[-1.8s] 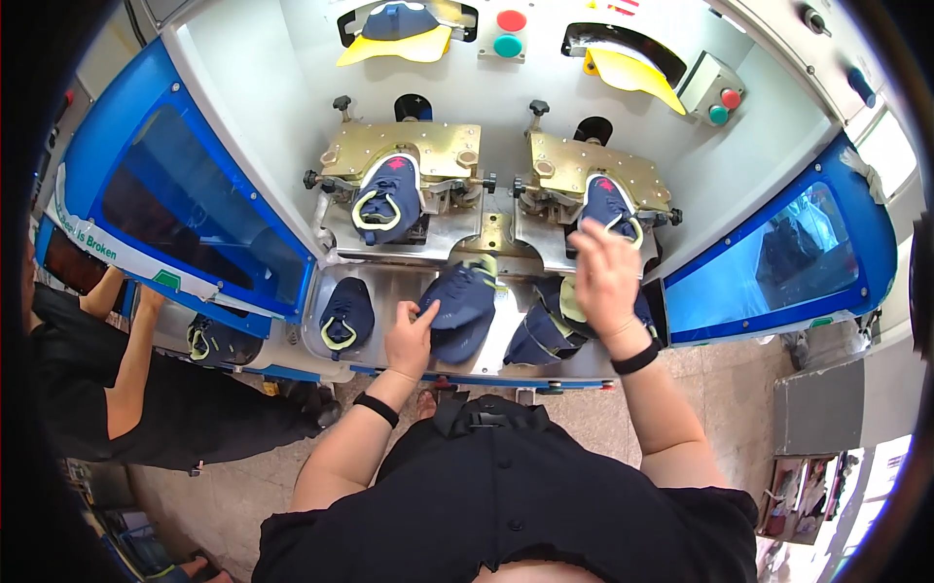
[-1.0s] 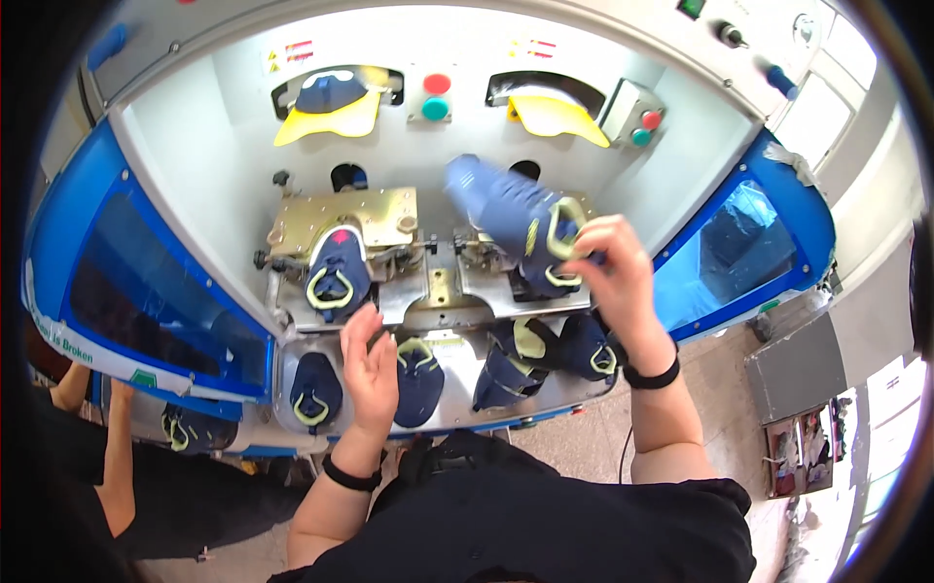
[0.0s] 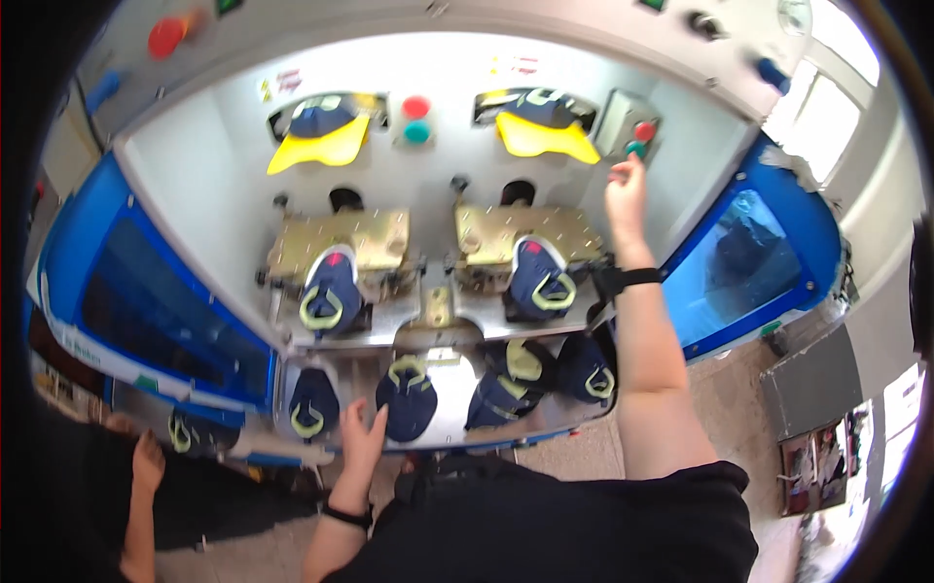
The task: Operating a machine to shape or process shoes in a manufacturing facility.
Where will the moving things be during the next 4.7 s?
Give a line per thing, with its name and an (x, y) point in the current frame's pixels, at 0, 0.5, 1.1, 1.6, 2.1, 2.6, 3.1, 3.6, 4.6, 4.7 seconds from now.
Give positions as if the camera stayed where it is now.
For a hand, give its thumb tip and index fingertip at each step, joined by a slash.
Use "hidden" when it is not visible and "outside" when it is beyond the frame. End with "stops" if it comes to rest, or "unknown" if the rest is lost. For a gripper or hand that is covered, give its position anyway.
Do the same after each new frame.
navy shoe upper with lime collar: (407, 396) (420, 399) (394, 390) (380, 383) stops
navy shoe upper with lime collar: (330, 290) (330, 290) (330, 290) (335, 291) (331, 343) (316, 396) (296, 386) (279, 386) stops
navy shoe upper with lime collar: (323, 115) (323, 115) (323, 115) (323, 115) (323, 115) (319, 115) (317, 115) (313, 114) (332, 285) (332, 285)
left hand: (385, 412)/(364, 402) (412, 417)/(405, 375) (355, 393)/(350, 384) (309, 421)/(282, 401) (348, 424)/(313, 387) (339, 433)/(305, 398) (315, 430)/(301, 399) (324, 387)/(312, 359) (318, 318)/(333, 312) (317, 316)/(333, 311)
right hand: (613, 184)/(616, 169) (492, 405)/(482, 408) (401, 391)/(398, 373) (347, 360)/(334, 328) (345, 396)/(342, 383) (319, 438)/(320, 418) (333, 432)/(316, 420) (327, 141)/(330, 123) (315, 330)/(315, 297) (312, 325)/(310, 291)

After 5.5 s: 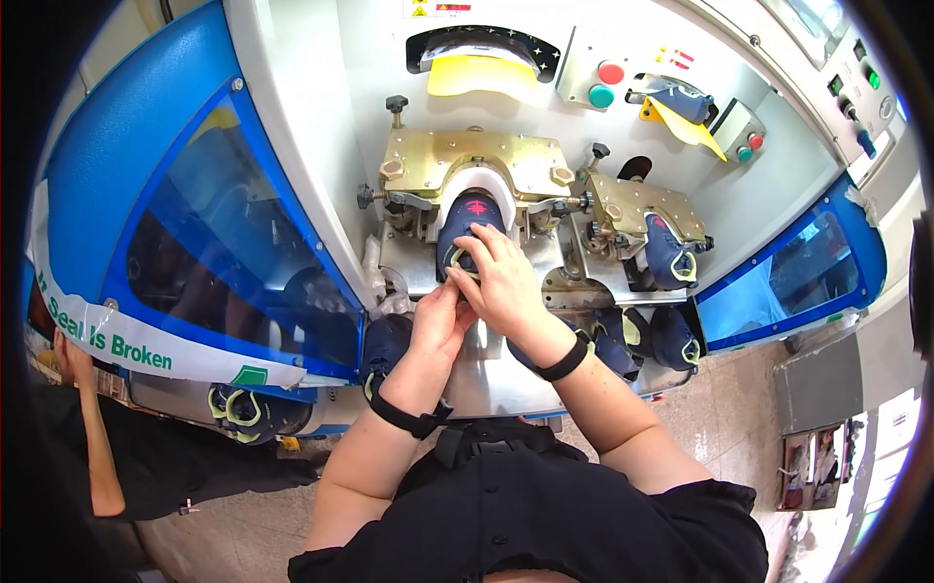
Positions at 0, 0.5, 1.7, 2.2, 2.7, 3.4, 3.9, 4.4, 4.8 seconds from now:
navy shoe upper with lime collar: (528, 354) (528, 354) (511, 353) (506, 254) (488, 47) (497, 51) stops
left hand: (451, 268)/(463, 270) (447, 270)/(462, 275) (510, 353)/(520, 357) (412, 351)/(489, 338) (396, 373)/(447, 363) (477, 355)/(510, 361) (537, 344)/(553, 355) (599, 395)/(611, 347) (564, 391)/(580, 354)
right hand: (458, 270)/(463, 240) (450, 270)/(461, 242) (526, 398)/(535, 363) (558, 339)/(571, 318) (502, 70)/(524, 39) (589, 274)/(587, 266) (703, 329)/(710, 321) (625, 328)/(627, 325) (602, 370)/(598, 355)

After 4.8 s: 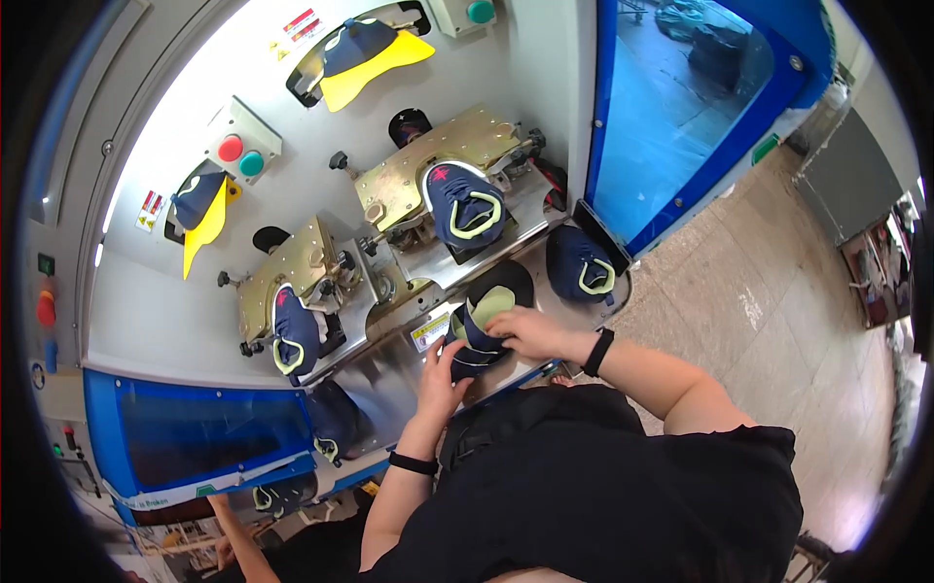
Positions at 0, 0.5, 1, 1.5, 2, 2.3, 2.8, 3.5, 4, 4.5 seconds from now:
navy shoe upper with lime collar: (464, 204) (460, 201) (463, 204) (460, 204) (460, 203) (459, 203) (464, 205) (520, 266) (605, 242) (571, 259)
left hand: (472, 383)/(464, 345) (489, 352)/(442, 310) (467, 232)/(474, 238) (467, 237)/(459, 249) (467, 237)/(462, 250) (469, 239)/(458, 249) (453, 233)/(466, 250) (444, 261)/(471, 242) (479, 268)/(498, 260) (454, 317)/(467, 316)
right hand: (504, 345)/(493, 330) (478, 246)/(482, 218) (500, 268)/(487, 232) (502, 275)/(484, 237) (505, 279)/(484, 238) (505, 277)/(482, 237) (485, 256)/(477, 229) (581, 330)/(565, 318) (633, 291)/(634, 274) (578, 261)/(582, 225)

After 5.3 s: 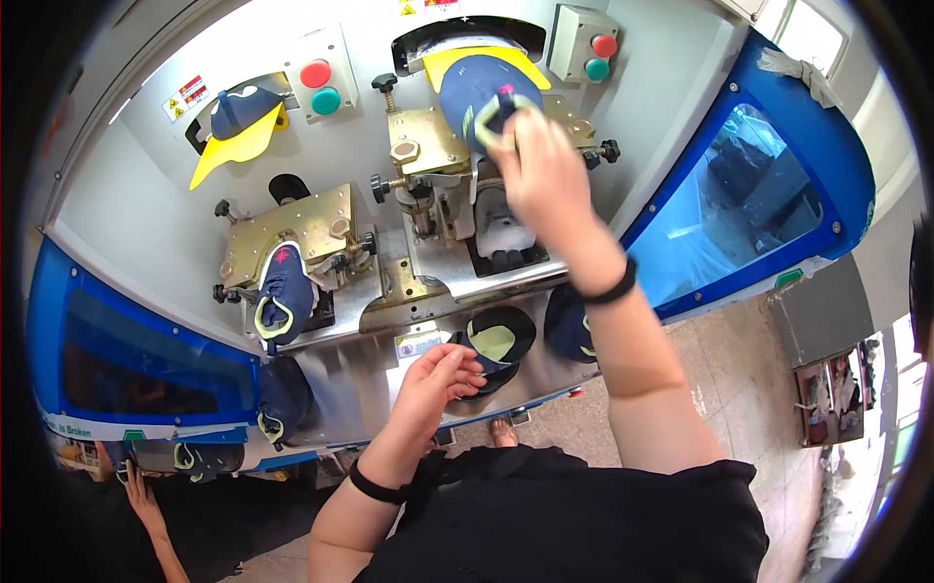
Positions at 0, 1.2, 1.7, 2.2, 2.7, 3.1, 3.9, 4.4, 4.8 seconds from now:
navy shoe upper with lime collar: (489, 102) (499, 220) (497, 218) (498, 219) (501, 218) (507, 232) stops
navy shoe upper with lime collar: (492, 347) (492, 347) (492, 347) (492, 347) (492, 347) (492, 347) (431, 311) (480, 78) (477, 38)
left hand: (456, 349)/(472, 353) (492, 250)/(507, 260) (492, 247)/(505, 264) (490, 247)/(504, 266) (490, 247)/(503, 268) (435, 301)/(446, 303) (423, 348)/(422, 318) (440, 352)/(448, 340) (386, 397)/(395, 393)
right hand: (496, 156)/(512, 134) (499, 246)/(495, 229) (499, 241)/(495, 228) (495, 242)/(493, 228) (494, 241)/(492, 227) (493, 294)/(498, 275) (514, 363)/(524, 324) (526, 127)/(536, 106) (508, 52)/(514, 24)

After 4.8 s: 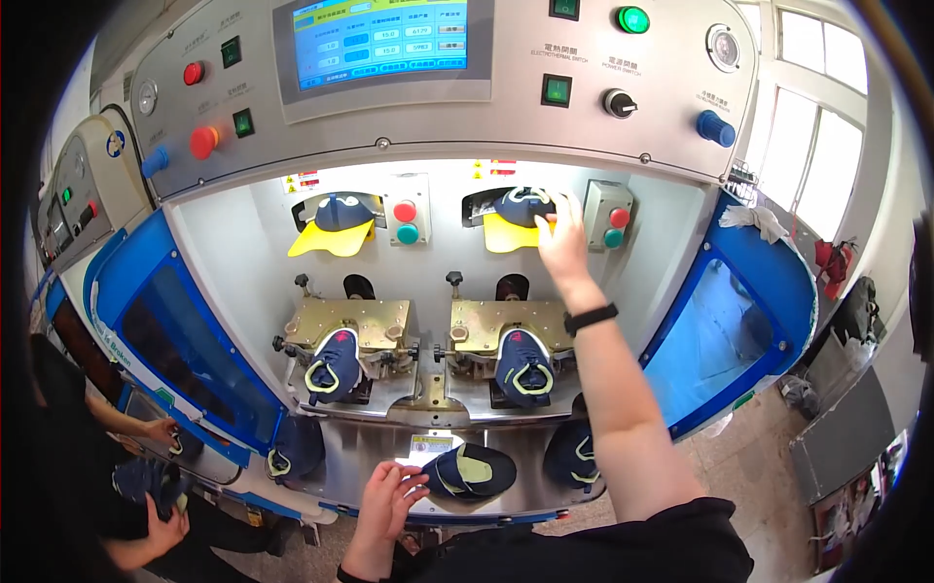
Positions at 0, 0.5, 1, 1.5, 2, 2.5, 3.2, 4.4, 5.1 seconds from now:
navy shoe upper with lime collar: (341, 213) (341, 213) (341, 213) (341, 213) (341, 213) (341, 213) (318, 234) (323, 355) (322, 354)
navy shoe upper with lime collar: (334, 366) (334, 366) (334, 366) (335, 380) (317, 432) (284, 440) stops
left hand: (393, 467)/(402, 466) (402, 471)/(409, 473) (358, 458)/(364, 462) (300, 428)/(311, 429) (292, 441)/(305, 445) (286, 487)/(291, 497) (293, 431)/(300, 443) (324, 379)/(338, 385) (325, 379)/(340, 385)
right hand: (545, 222)/(553, 198) (587, 270)/(589, 254) (393, 412)/(378, 409) (332, 433)/(322, 411) (319, 472)/(302, 459) (277, 466)/(272, 453) (326, 231)/(335, 225) (313, 376)/(320, 356) (313, 379)/(326, 356)

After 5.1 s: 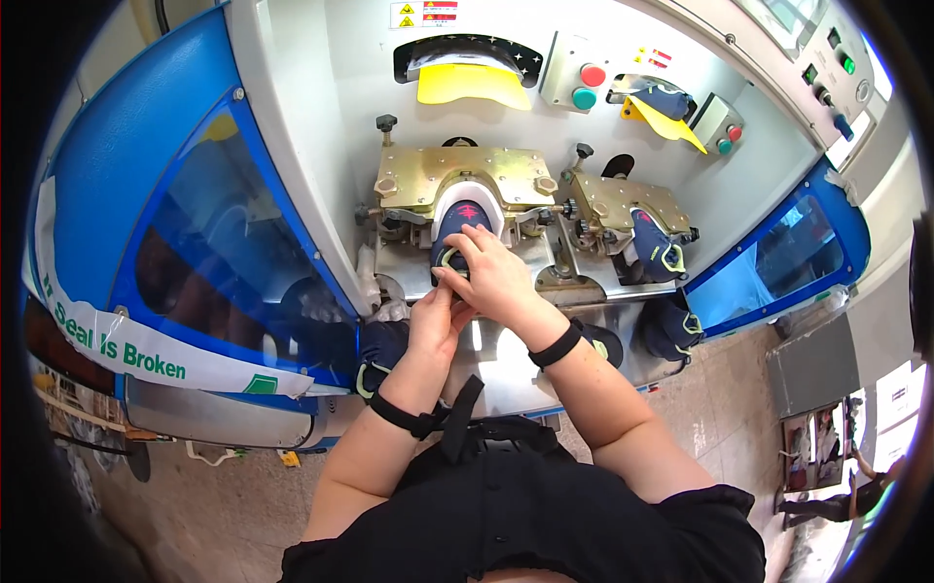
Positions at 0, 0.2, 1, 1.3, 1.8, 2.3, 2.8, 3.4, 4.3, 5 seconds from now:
navy shoe upper with lime collar: (595, 345) (595, 345) (595, 345) (586, 343) (517, 281) (487, 99) (469, 54) stops
navy shoe upper with lime collar: hidden hidden hidden (576, 364) (576, 364) (576, 364) (576, 364) (576, 364) (561, 352) (543, 350)
left hand: (444, 270)/(459, 275) (442, 272)/(457, 276) (424, 314)/(444, 323) (485, 328)/(496, 338) (494, 308)/(512, 284) (405, 304)/(449, 282) (386, 331)/(420, 322) (492, 313)/(516, 322) (550, 357)/(527, 345) (538, 388)/(522, 346)
right hand: (442, 272)/(453, 239) (441, 273)/(453, 241) (532, 367)/(554, 341) (599, 338)/(606, 339) (583, 359)/(600, 315) (542, 158)/(545, 143) (481, 67)/(497, 36) (562, 235)/(563, 224) (587, 369)/(581, 357) (603, 382)/(604, 382)

